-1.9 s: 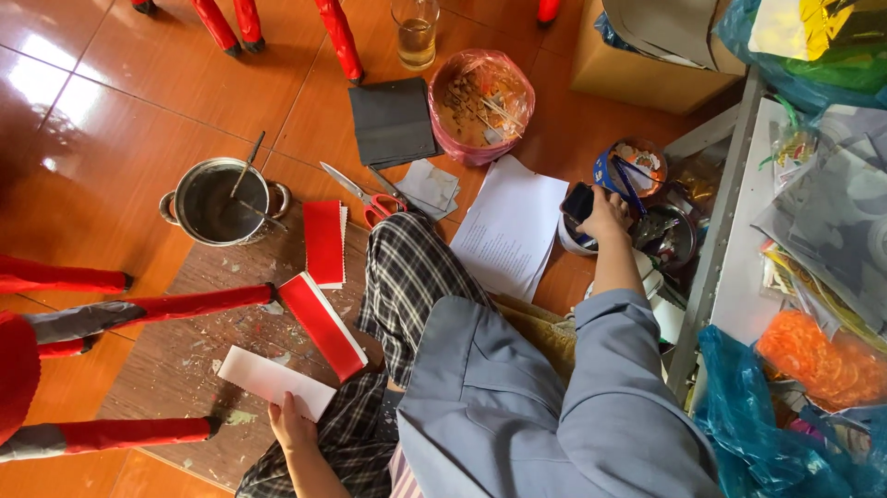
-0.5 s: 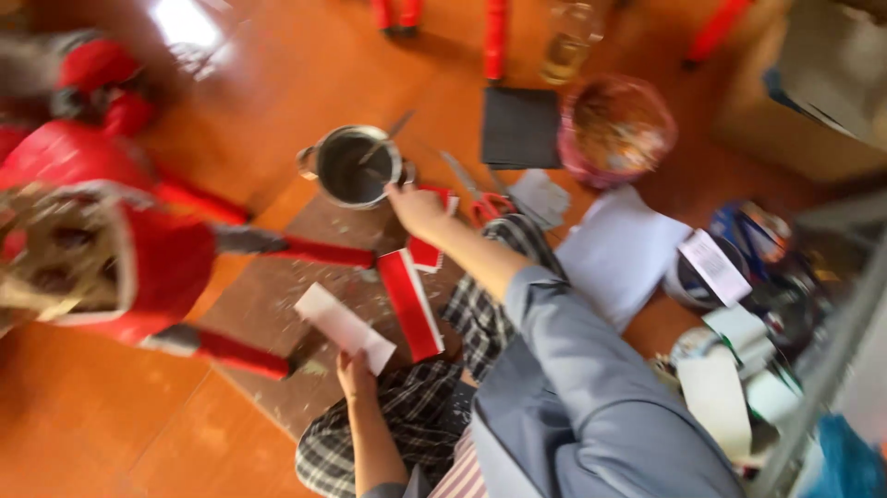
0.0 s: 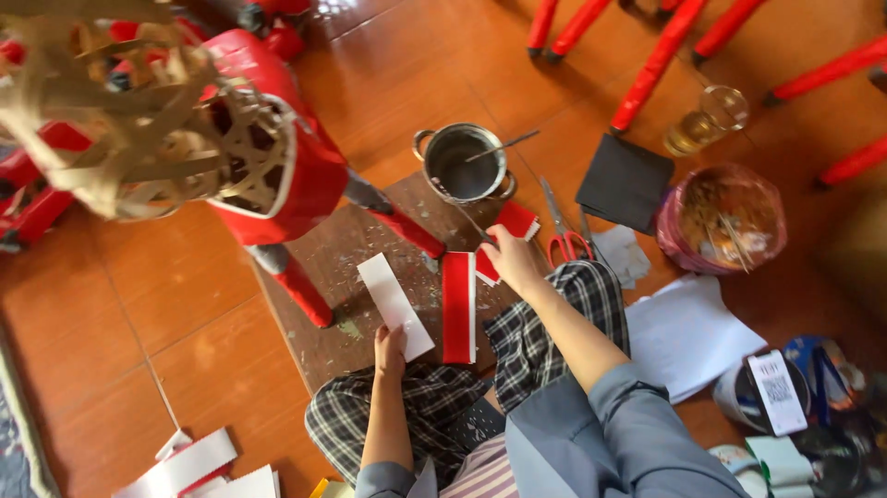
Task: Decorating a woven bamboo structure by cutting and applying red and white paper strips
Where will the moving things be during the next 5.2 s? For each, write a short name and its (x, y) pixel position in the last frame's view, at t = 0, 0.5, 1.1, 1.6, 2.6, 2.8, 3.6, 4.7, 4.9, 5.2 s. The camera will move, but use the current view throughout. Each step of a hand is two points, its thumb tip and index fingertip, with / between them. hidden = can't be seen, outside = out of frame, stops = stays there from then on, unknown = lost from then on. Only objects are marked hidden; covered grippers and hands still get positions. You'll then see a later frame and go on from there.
woven bamboo horse with red paper: (243, 145) (243, 145) (243, 145) (243, 145) (243, 145) (255, 159) (237, 184) stops
thin glue stick: (473, 223) (464, 245) (466, 319) hidden hidden (474, 180) stops
left hand: (403, 322)/(392, 316) (404, 333)/(394, 322) (411, 332)/(400, 321) (416, 335)/(417, 328) (325, 314)/(285, 316) (301, 278)/(235, 268) (295, 282)/(235, 260) (414, 340)/(391, 340) (421, 334)/(392, 336) (407, 333)/(403, 334)
right hand: (481, 246)/(483, 233) (468, 250)/(465, 242) (467, 318)/(458, 317) (438, 339)/(424, 327) (461, 209)/(453, 178) (362, 245)/(362, 185) (341, 233)/(339, 197) (443, 336)/(436, 328) (456, 338)/(448, 331) (453, 341)/(447, 336)

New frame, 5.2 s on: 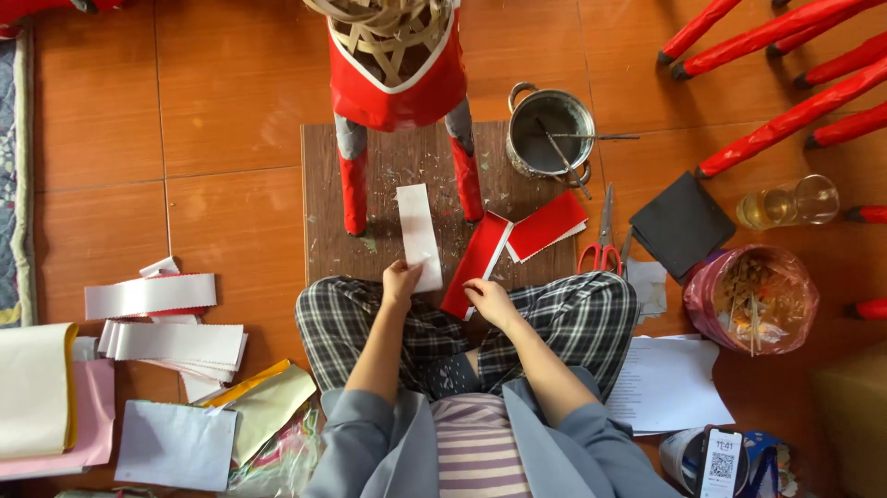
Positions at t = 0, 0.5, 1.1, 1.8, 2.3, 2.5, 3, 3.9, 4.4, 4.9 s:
red paper strip with white back: (419, 237) (477, 215) (497, 108) (503, 85) (452, 133) (441, 136) (412, 145) (455, 117) (442, 129) (438, 132)
woven bamboo horse with red paper: (396, 58) (396, 58) (396, 58) (396, 58) (396, 58) (396, 58) (396, 58) (396, 58) (396, 58) (357, 4)
left hand: (420, 266)/(415, 265) (419, 232)/(439, 242) (454, 159)/(428, 144) (462, 152)/(433, 122) (469, 132)/(446, 117) (478, 147)/(460, 122) (412, 153)/(412, 151) (465, 115)/(442, 99) (458, 131)/(449, 122) (400, 163)/(379, 155)
right hand: (464, 291)/(459, 285) (484, 204)/(470, 201) (481, 119)/(483, 115) (478, 113)/(482, 114) (471, 114)/(467, 96) (436, 137)/(436, 89) (425, 137)/(434, 94) (458, 113)/(458, 109) (414, 122)/(418, 91) (394, 120)/(397, 88)

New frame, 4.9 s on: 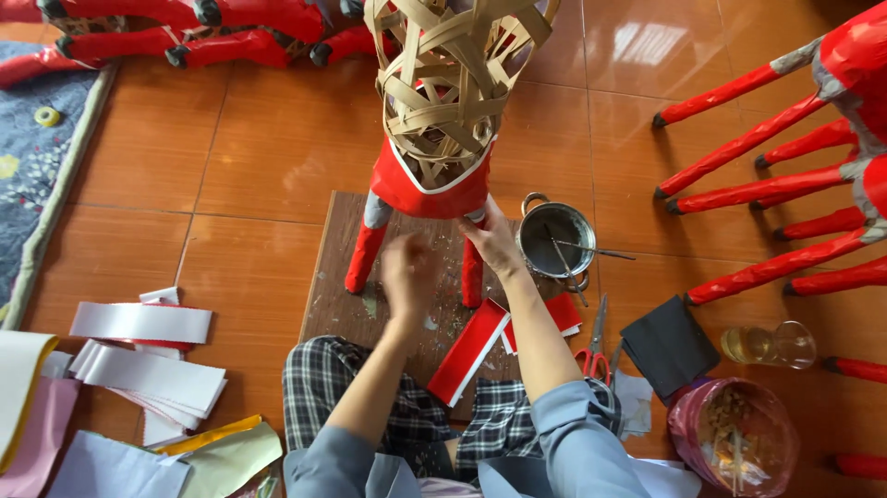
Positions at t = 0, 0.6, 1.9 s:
woven bamboo horse with red paper: (439, 127) (447, 120) (427, 176)
left hand: (436, 249)/(420, 239) (394, 236)/(377, 197) (415, 372)/(421, 359)
right hand: (444, 217)/(452, 191) (455, 205)/(459, 205) (438, 392)/(440, 383)

